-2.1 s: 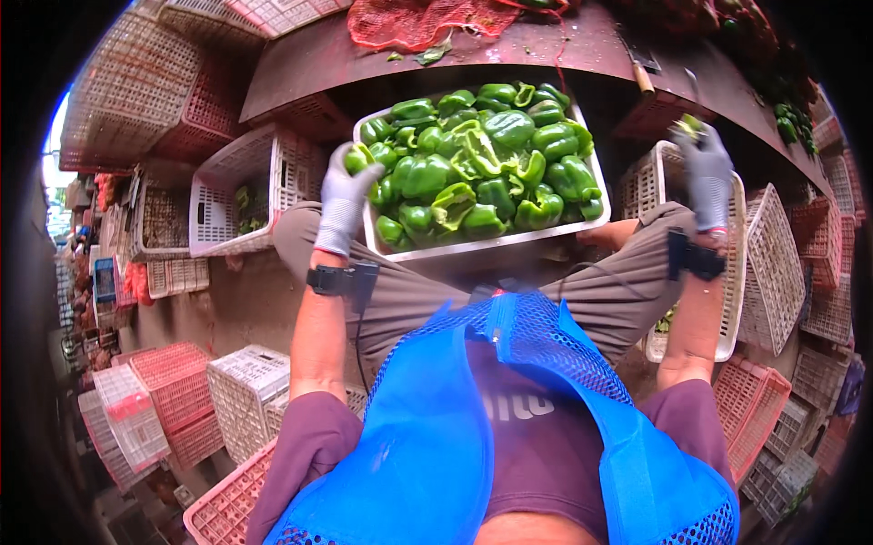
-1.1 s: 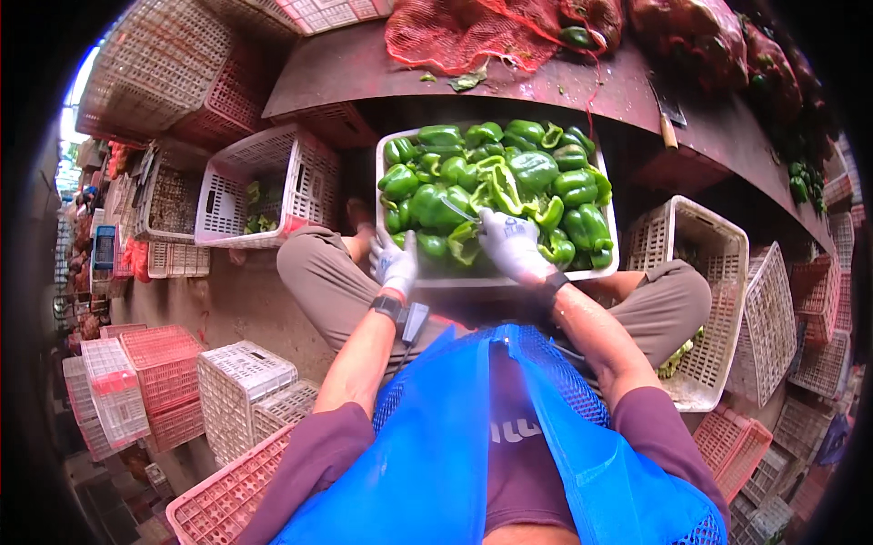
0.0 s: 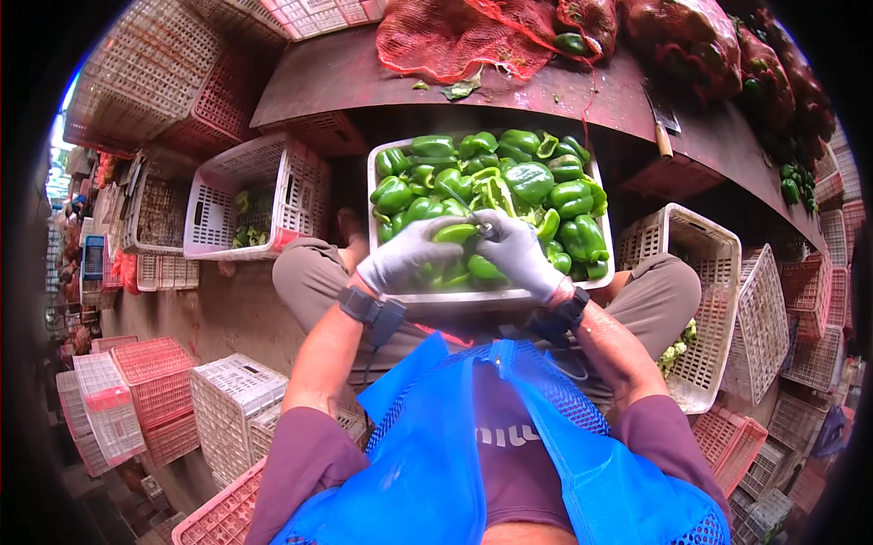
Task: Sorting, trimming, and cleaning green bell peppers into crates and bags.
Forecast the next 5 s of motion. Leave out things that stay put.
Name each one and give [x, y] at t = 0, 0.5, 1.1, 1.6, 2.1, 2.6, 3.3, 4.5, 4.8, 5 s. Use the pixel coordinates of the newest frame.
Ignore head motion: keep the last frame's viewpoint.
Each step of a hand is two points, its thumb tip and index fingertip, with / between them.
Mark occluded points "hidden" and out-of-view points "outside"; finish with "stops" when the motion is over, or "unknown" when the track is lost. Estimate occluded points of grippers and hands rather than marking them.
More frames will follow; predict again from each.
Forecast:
small curved knife: [483, 229] [588, 159] [583, 163] [600, 144] [620, 118] [611, 107] [537, 150] [497, 239] [524, 232] [492, 245]
green bell pepper: [572, 44] [572, 44] [572, 44] [572, 44] [572, 44] [574, 47] [508, 130] [477, 266] [478, 258] [485, 256]
left hand: [463, 252]/[473, 224] [404, 185]/[417, 155] [420, 173]/[411, 143] [427, 170]/[408, 145] [546, 57]/[536, 54] [578, 59]/[562, 47] [475, 114]/[499, 125] [463, 236]/[480, 233] [455, 231]/[481, 226] [486, 257]/[487, 224]
right hand: [475, 244]/[469, 219] [565, 191]/[565, 180] [555, 209]/[558, 191] [568, 186]/[570, 173] [577, 167]/[579, 146] [588, 166]/[595, 140] [533, 186]/[543, 135] [493, 266]/[489, 259] [504, 245]/[507, 238] [497, 265]/[494, 228]

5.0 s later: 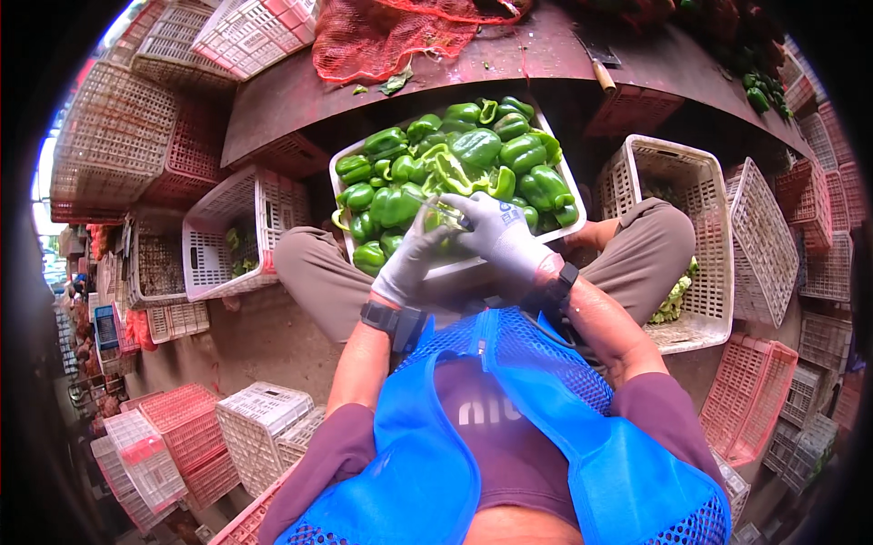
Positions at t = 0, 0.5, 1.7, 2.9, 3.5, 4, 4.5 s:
small curved knife: [436, 207] [436, 209] hidden [574, 45] [541, 42] stops
left hand: [444, 224]/[444, 196] [474, 250]/[470, 208] [440, 227]/[432, 194] [436, 215]/[418, 189] [441, 203]/[424, 178] [449, 203]/[430, 180] unknown
right hand: [461, 231]/[450, 197] [467, 239]/[465, 218] [725, 227]/[738, 224] [575, 61]/[584, 65] [498, 262]/[472, 230] [480, 260]/[452, 247] [518, 261]/[495, 252]

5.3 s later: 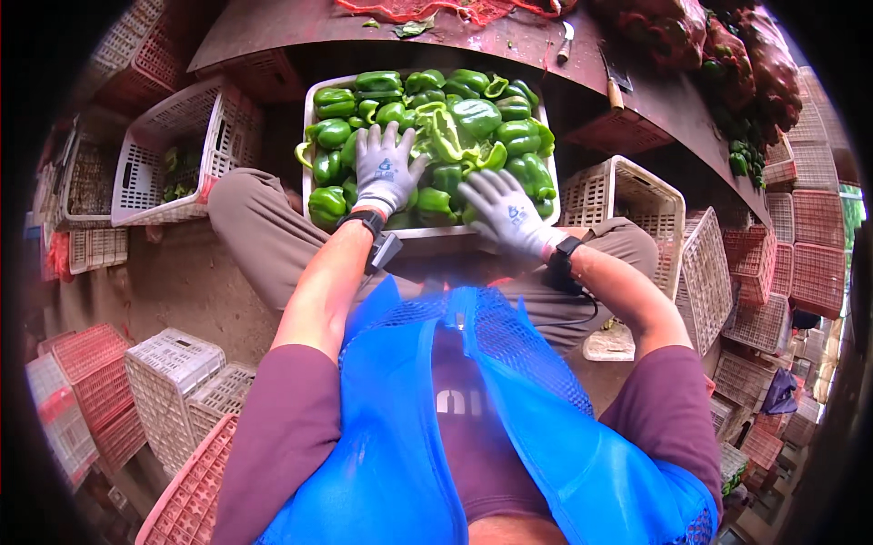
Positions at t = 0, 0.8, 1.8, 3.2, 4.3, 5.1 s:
white crate of green peppers: [430, 153] [430, 153] [430, 153] [430, 153] [430, 153] [406, 147]
left hand: [423, 156]/[409, 129] [425, 163]/[412, 133] [388, 91]/[382, 68] [403, 162]/[394, 124] [290, 173]/[299, 187] [308, 133]/[319, 150]
right hand: [478, 222]/[462, 186] [444, 200]/[440, 164] [505, 165]/[541, 146] [470, 186]/[459, 144] [582, 140]/[582, 162] [551, 129]/[534, 142]

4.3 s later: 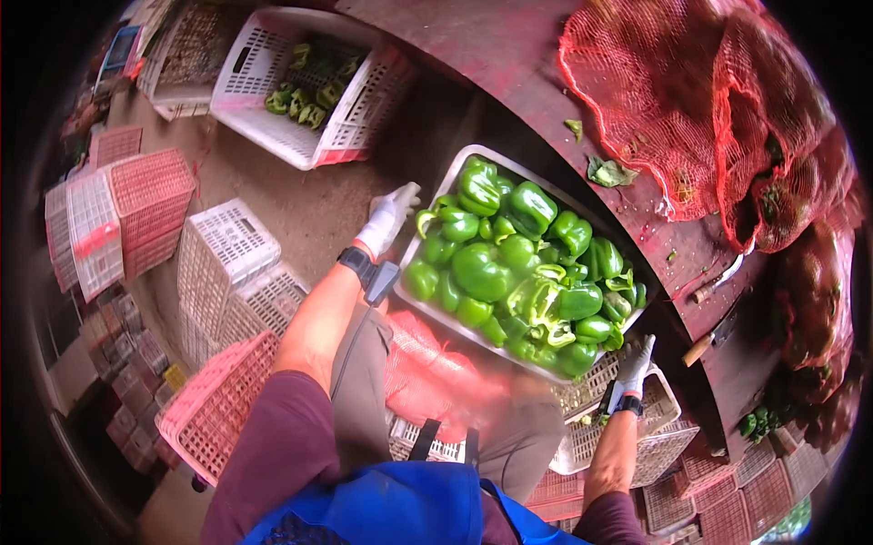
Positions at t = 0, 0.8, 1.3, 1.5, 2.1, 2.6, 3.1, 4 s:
white crate of green peppers: [521, 266] [518, 260] [504, 284] [465, 287] [238, 369] [156, 305] [148, 273] [125, 292]
left hand: [412, 188]/[415, 193] [447, 180]/[451, 186] [405, 184]/[417, 195] [341, 184]/[365, 189] [188, 286]/[215, 277] [136, 311]/[152, 304] [168, 336]/[180, 324] [173, 381]/[181, 359]
right hand: [653, 337]/[643, 337] [636, 323]/[623, 303] [626, 383]/[609, 354] [642, 408]/[624, 371] [647, 490]/[634, 371] [308, 97]/[373, 85] [149, 79]/[190, 92] [100, 212]/[121, 200]

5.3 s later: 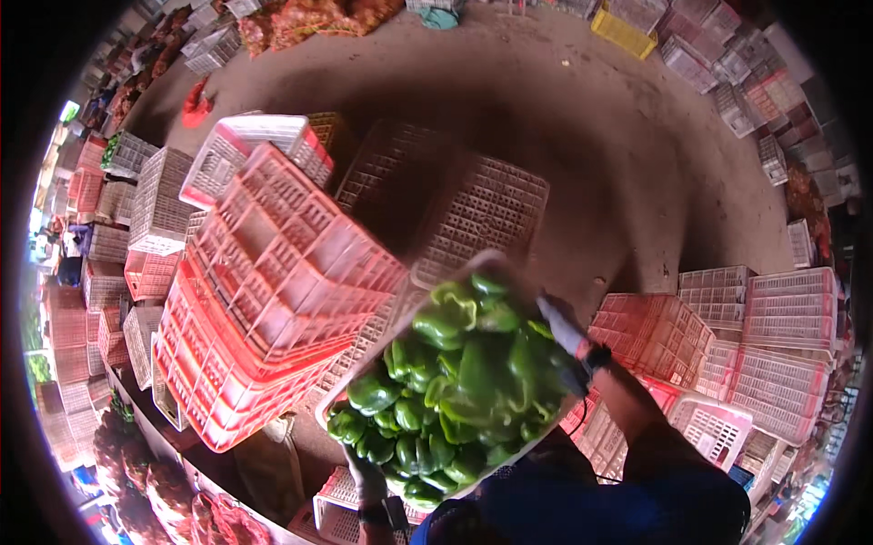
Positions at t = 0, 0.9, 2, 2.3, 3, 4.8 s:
white crate of green peppers: [450, 388] [486, 227] [530, 192] [530, 192] [530, 192] hidden
empty pink plastic crate: [239, 361] [239, 361] [239, 361] [229, 352] [251, 382] [238, 482]
left hand: [367, 448]/[357, 429] [430, 292]/[449, 281] [304, 415]/[274, 410] [218, 421]/[206, 420] [258, 467]/[266, 468] [266, 523]/[268, 519]
right hand: [544, 292]/[543, 305] [519, 120]/[510, 117] [234, 289]/[243, 264] [244, 285]/[239, 251] [250, 246]/[251, 214] [231, 464]/[240, 450]

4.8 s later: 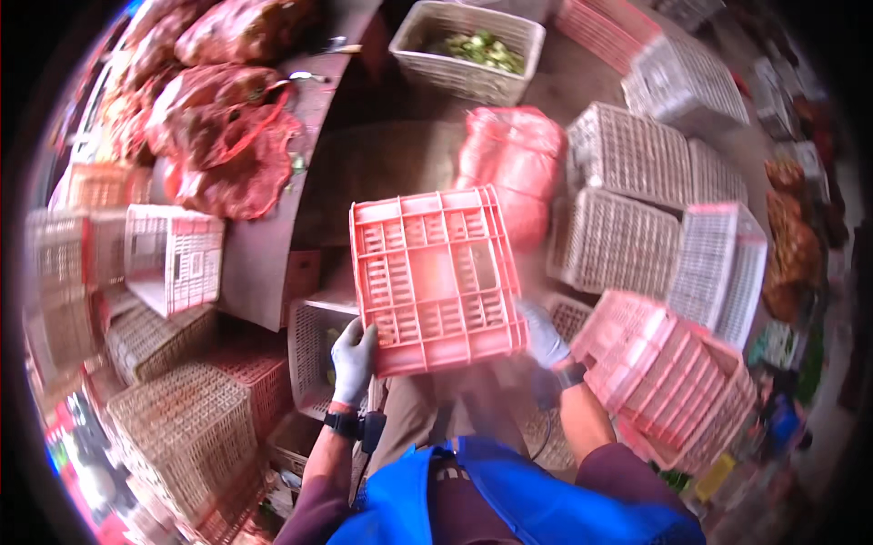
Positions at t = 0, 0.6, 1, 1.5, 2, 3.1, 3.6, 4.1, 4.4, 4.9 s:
empty pink plastic crate: [436, 279] [324, 265] [361, 207] [367, 183] [411, 165] [388, 183] [364, 158] stops
left hand: [371, 333]/[370, 322] [306, 357]/[317, 346] [366, 313]/[395, 303] [437, 248]/[445, 241] [392, 233]/[404, 229] [354, 242]/[357, 245] [318, 217]/[315, 221] [199, 148]/[176, 150] [186, 148]/[165, 161] [186, 158]/[186, 167]
right hand: [512, 324]/[509, 304] [347, 288]/[347, 281] [344, 266]/[359, 256] [382, 215]/[389, 207] [398, 236]/[399, 229] [353, 137]/[359, 126] [341, 115]/[350, 118] [505, 48]/[511, 49] [456, 61]/[467, 58] [252, 127]/[260, 112]

